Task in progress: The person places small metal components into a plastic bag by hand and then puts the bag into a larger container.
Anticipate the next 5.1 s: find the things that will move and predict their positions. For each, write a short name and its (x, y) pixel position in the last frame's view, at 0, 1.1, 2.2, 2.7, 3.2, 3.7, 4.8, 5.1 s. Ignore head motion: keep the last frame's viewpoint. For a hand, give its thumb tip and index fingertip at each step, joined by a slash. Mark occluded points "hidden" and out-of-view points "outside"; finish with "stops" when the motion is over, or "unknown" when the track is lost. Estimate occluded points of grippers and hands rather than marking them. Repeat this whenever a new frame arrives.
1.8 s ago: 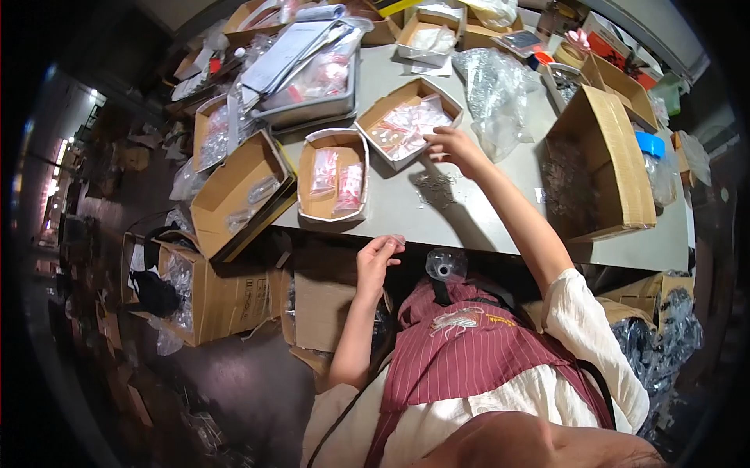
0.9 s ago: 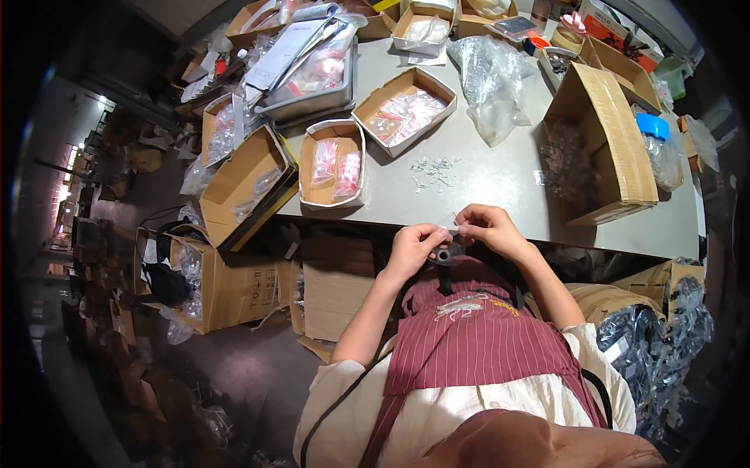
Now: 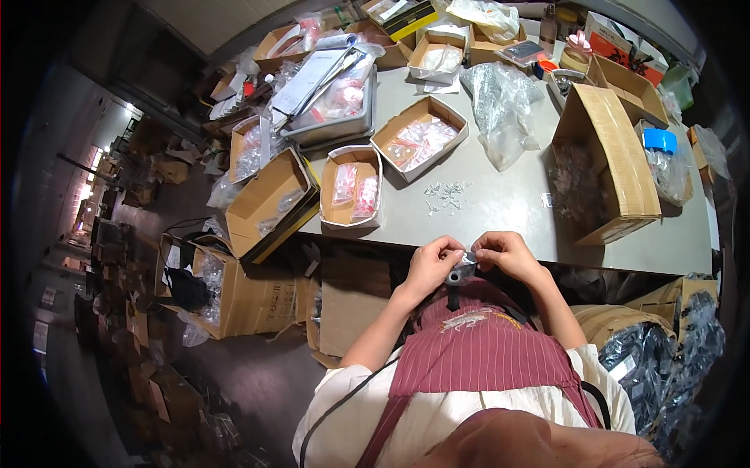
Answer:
left hand: (459, 252)/(459, 250) (451, 242)/(444, 237) (463, 255)/(466, 271) (461, 255)/(462, 262) (464, 260)/(467, 270) (466, 256)/(465, 262) (474, 268)/(466, 269) (474, 257)/(472, 239)
right hand: (478, 254)/(475, 252) (469, 253)/(474, 256) (465, 269)/(474, 274) (464, 266)/(473, 265) (466, 266)/(473, 262) (468, 267)/(471, 255) (476, 259)/(483, 257) (480, 249)/(485, 240)

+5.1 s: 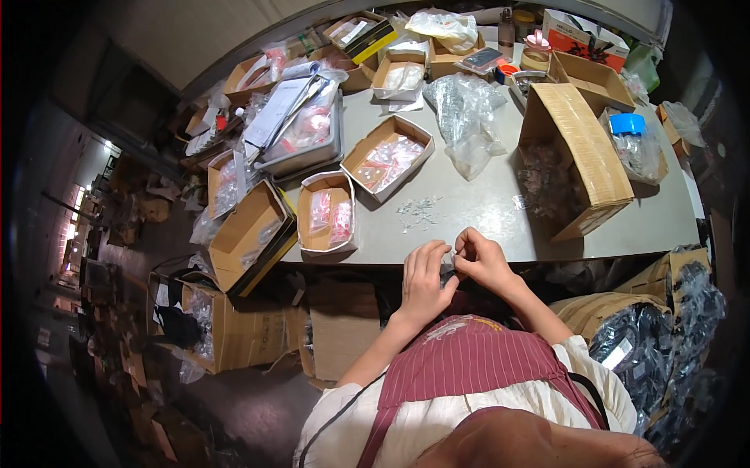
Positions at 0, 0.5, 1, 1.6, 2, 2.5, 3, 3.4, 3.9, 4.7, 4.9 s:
small clear zip bag: (450, 257) (445, 266) (448, 268) (404, 268) (432, 283) (420, 285) (435, 299) hidden hidden hidden hidden
bunch of small metal screws: (418, 212) (418, 212) (418, 212) (418, 212) (418, 212) (418, 212) (416, 213) (420, 217) (430, 225) stops
left hand: (450, 268)/(446, 251) (451, 270)/(440, 259) (448, 267)/(449, 263) (409, 261)/(405, 258) (438, 285)/(434, 277) (427, 281)/(415, 287) (445, 297)/(430, 301) (467, 289)/(457, 288) (462, 291)/(456, 286) stops
right hand: (456, 259)/(460, 250) (457, 265)/(454, 258) (453, 272)/(454, 263) (461, 253)/(460, 247) (445, 285)/(436, 282) (438, 284)/(423, 283) (421, 234)/(431, 197) (435, 253)/(442, 216) (462, 239)/(460, 218) (458, 241)/(452, 231) (460, 243)/(452, 236)

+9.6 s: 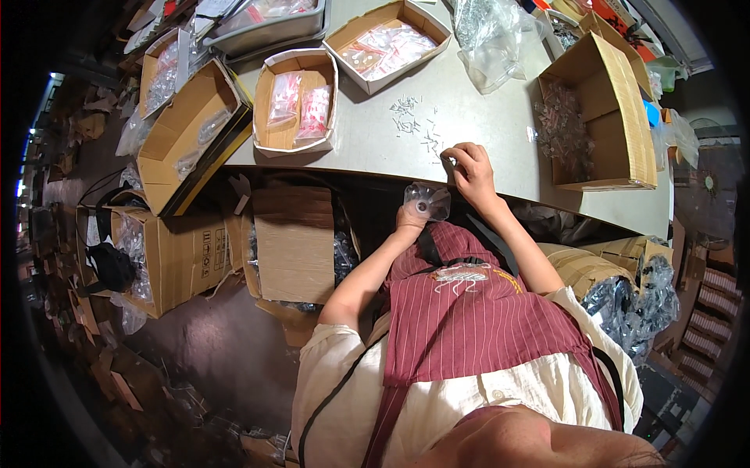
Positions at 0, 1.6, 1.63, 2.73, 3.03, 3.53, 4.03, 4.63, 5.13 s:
right hand: (462, 167)/(448, 152) (459, 171)/(447, 163) (463, 161)/(453, 152) (451, 152)/(441, 145) (453, 154)/(442, 144) (448, 159)/(438, 148) (462, 162)/(450, 150) (457, 164)/(452, 157) (452, 165)/(441, 150)

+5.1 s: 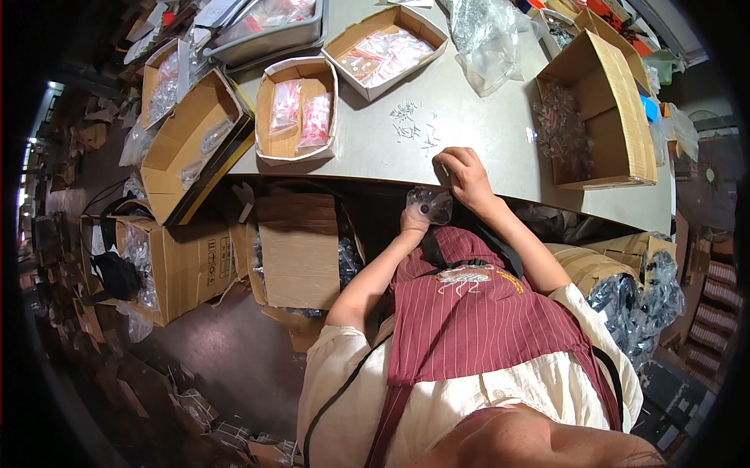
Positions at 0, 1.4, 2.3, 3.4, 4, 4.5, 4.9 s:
bunch of small metal screws: (428, 140) (420, 136) (416, 131) (418, 131) (413, 129) (409, 121) (409, 121)
right hand: (452, 169)/(441, 154) (441, 154)/(436, 145) (449, 150)/(436, 134) (466, 184)/(446, 176) (425, 150)/(425, 142) (458, 183)/(458, 180) (454, 185)/(454, 183)

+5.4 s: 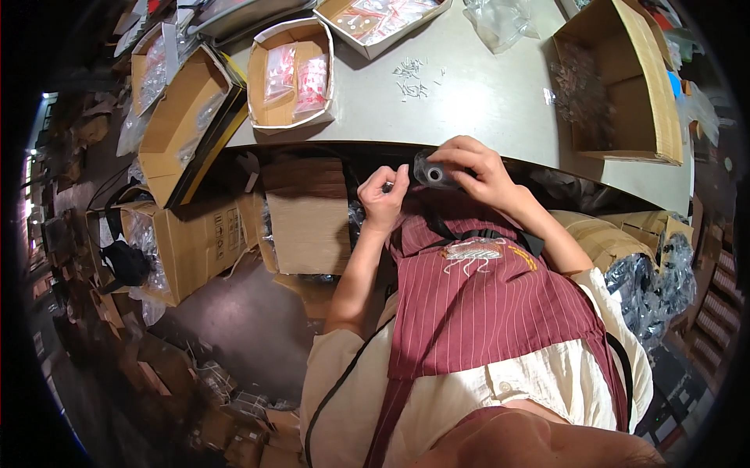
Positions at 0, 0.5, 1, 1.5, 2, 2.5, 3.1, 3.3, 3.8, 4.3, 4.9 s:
small clear zip bag: (390, 187) (430, 160) (460, 161) (471, 146) (461, 152) (478, 146) hidden hidden hidden hidden hidden
small clear zip bag: hidden hidden hidden hidden hidden hidden hidden hidden (348, 17) (451, 72) (467, 136)
left hand: (400, 166)/(394, 185) (443, 148)/(432, 153) (446, 143)/(479, 144) (465, 136)/(461, 130) (457, 147)/(453, 142) (446, 130)/(444, 129) (363, 26)/(359, 17) (365, 30)/(346, 20) (350, 7)/(344, 11) (446, 58)/(456, 67) (463, 121)/(459, 123)
right hand: (451, 171)/(436, 160) (457, 169)/(443, 156) (472, 178)/(465, 162) (482, 143)/(485, 124) (470, 154)/(471, 151) (486, 132)/(488, 146) (484, 117)/(483, 114) (487, 118)/(485, 113) (489, 116)/(489, 112) (483, 107)/(478, 89) (480, 132)/(478, 132)

